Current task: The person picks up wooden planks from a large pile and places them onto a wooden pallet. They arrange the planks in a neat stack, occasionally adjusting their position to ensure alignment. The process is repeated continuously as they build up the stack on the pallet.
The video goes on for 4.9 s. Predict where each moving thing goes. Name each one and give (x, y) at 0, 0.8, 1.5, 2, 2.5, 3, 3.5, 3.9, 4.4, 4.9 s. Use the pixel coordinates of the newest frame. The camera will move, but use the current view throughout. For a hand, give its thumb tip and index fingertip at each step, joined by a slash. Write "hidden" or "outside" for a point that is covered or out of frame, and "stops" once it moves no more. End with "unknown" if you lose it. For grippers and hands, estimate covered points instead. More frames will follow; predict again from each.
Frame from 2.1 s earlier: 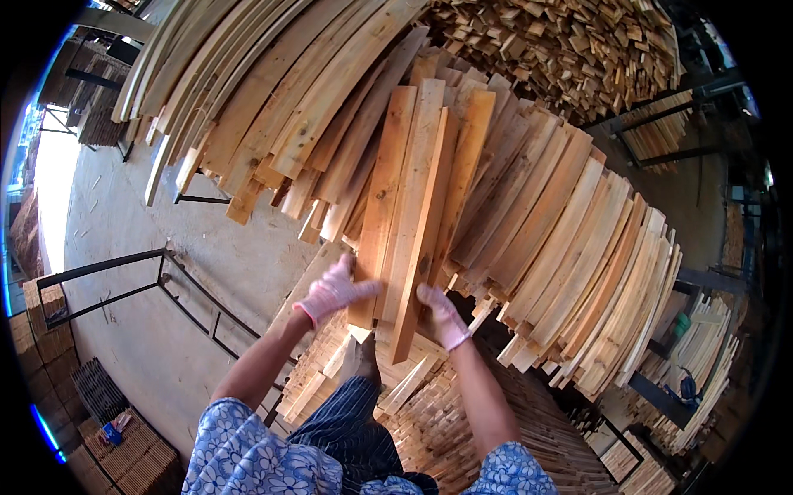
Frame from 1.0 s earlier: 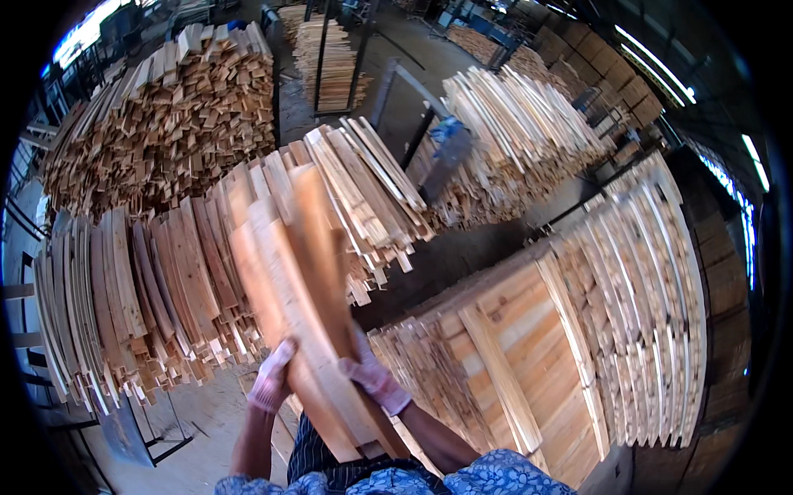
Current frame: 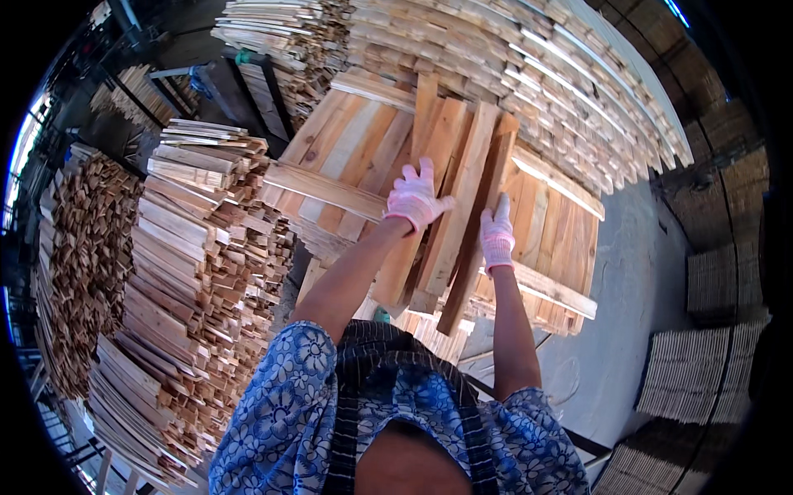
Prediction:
bundle of reddish wooden planks: (449, 204) (435, 187) (406, 159) (386, 167) (426, 188) (437, 196) (459, 204) (442, 204) (465, 201) (473, 224)
left hand: (445, 201)/(420, 161) (330, 132)/(320, 102) (336, 114)/(325, 110) (333, 113)/(327, 110) (320, 112)/(310, 104) (411, 195)/(396, 159) (472, 167)/(464, 128) (412, 151)/(413, 113) (470, 209)/(469, 178) (482, 265)/(488, 231)
right hand: (485, 210)/(504, 198) (448, 194)/(490, 173) (400, 156)/(419, 126) (362, 128)/(380, 108) (432, 155)/(448, 133) (449, 218)/(468, 188) (514, 235)/(534, 223) (462, 197)/(492, 185) (488, 209)/(516, 189) (505, 247)/(536, 223)

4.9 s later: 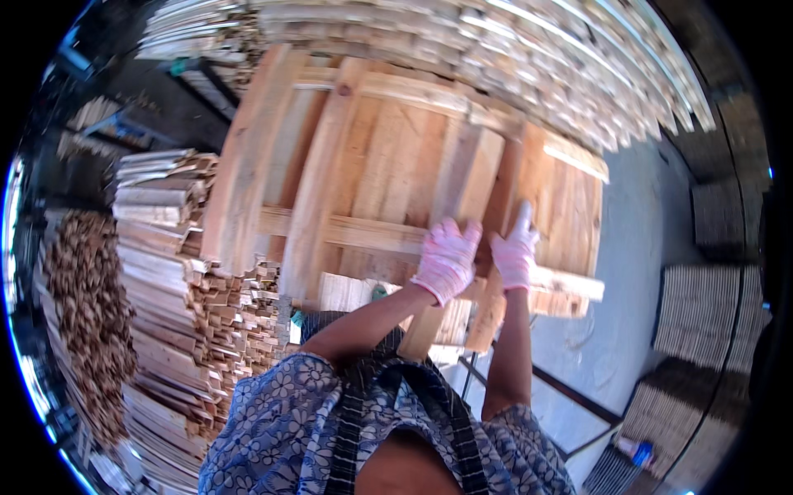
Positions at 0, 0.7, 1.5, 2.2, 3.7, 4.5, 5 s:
bundle of reddish wooden planks: (452, 217) (340, 175) (305, 167) (278, 163) stops
bundle of pale wooden planks: hidden hidden hidden hidden (169, 438) (166, 404) (180, 381)
left hand: (468, 263)/(471, 222) (238, 153)/(222, 144) (230, 166)/(225, 157) (190, 262)/(190, 251) (187, 449)/(192, 451) (183, 404)/(192, 405) (187, 390)/(197, 386)
right hand: (494, 236)/(529, 203) (408, 166)/(450, 140) (363, 148)/(396, 115) (233, 214)/(222, 193) (179, 432)/(177, 408) (168, 394)/(182, 387) (182, 375)/(186, 370)

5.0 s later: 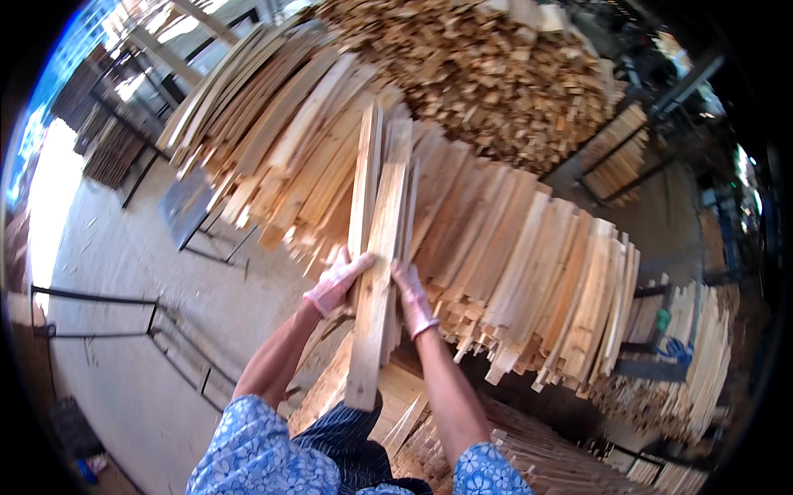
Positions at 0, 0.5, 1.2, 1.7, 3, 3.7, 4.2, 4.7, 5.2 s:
bundle of pale wooden planks: (382, 241) (508, 357) outside outside outside outside outside outside outside
left hand: (368, 258)/(360, 253) (481, 411)/(472, 355) outside outside outside outside outside outside outside
right hand: (394, 270)/(393, 259) (489, 415)/(505, 389) outside outside outside outside outside outside outside

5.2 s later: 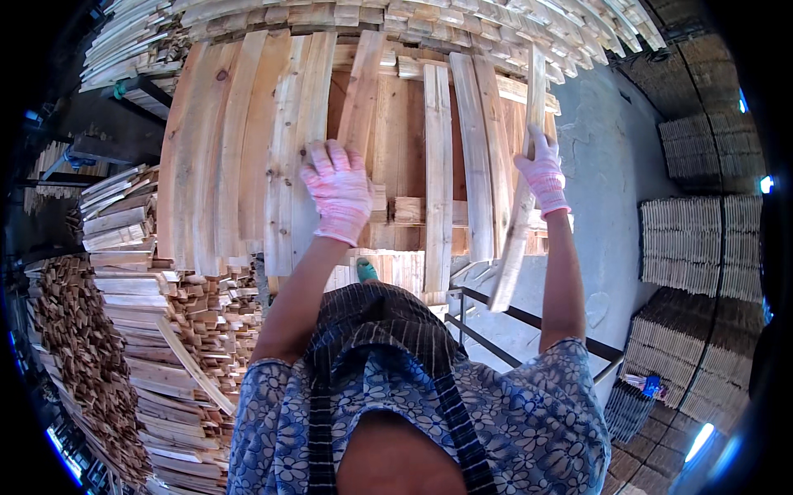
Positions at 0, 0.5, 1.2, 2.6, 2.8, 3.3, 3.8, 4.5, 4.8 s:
bundle of pale wooden planks: (409, 161) (399, 153) (363, 146) (339, 158) (337, 151) (329, 145) (337, 142) (351, 145) (320, 153)
left hand: (358, 178)/(344, 151) (357, 177)/(341, 146) (185, 174)/(179, 170) (171, 200)/(171, 198) (170, 195)/(159, 191) (396, 231)/(395, 193) (403, 229)/(406, 188) (189, 202)/(165, 196) (182, 212)/(162, 208)
right hand: (519, 156)/(528, 125) (493, 138)/(504, 121) (389, 121)/(408, 96) (394, 217)/(393, 179) (398, 210)/(395, 177) (569, 212)/(569, 216) (451, 165)/(469, 142) (412, 112)/(423, 95) (396, 122)/(402, 99)

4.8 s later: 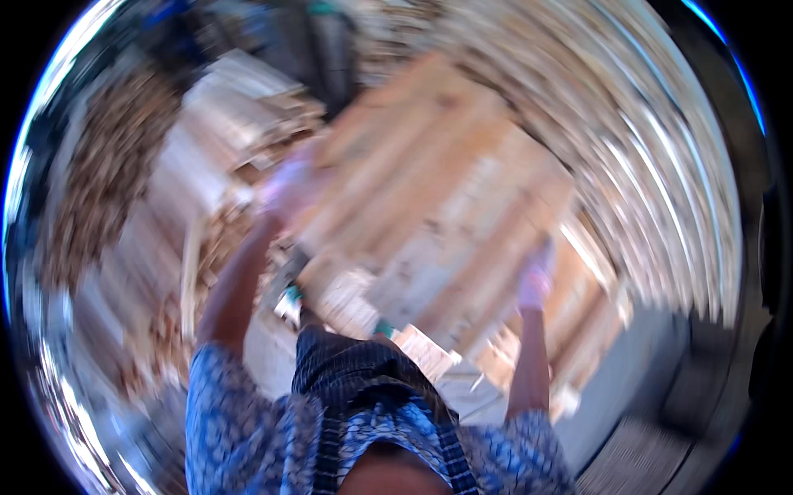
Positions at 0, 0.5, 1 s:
left hand: (326, 170)/(309, 146) (270, 157)/(269, 145) (211, 317)/(194, 316)
right hand: (528, 255)/(544, 241) (412, 191)/(418, 161) (204, 261)/(214, 262)

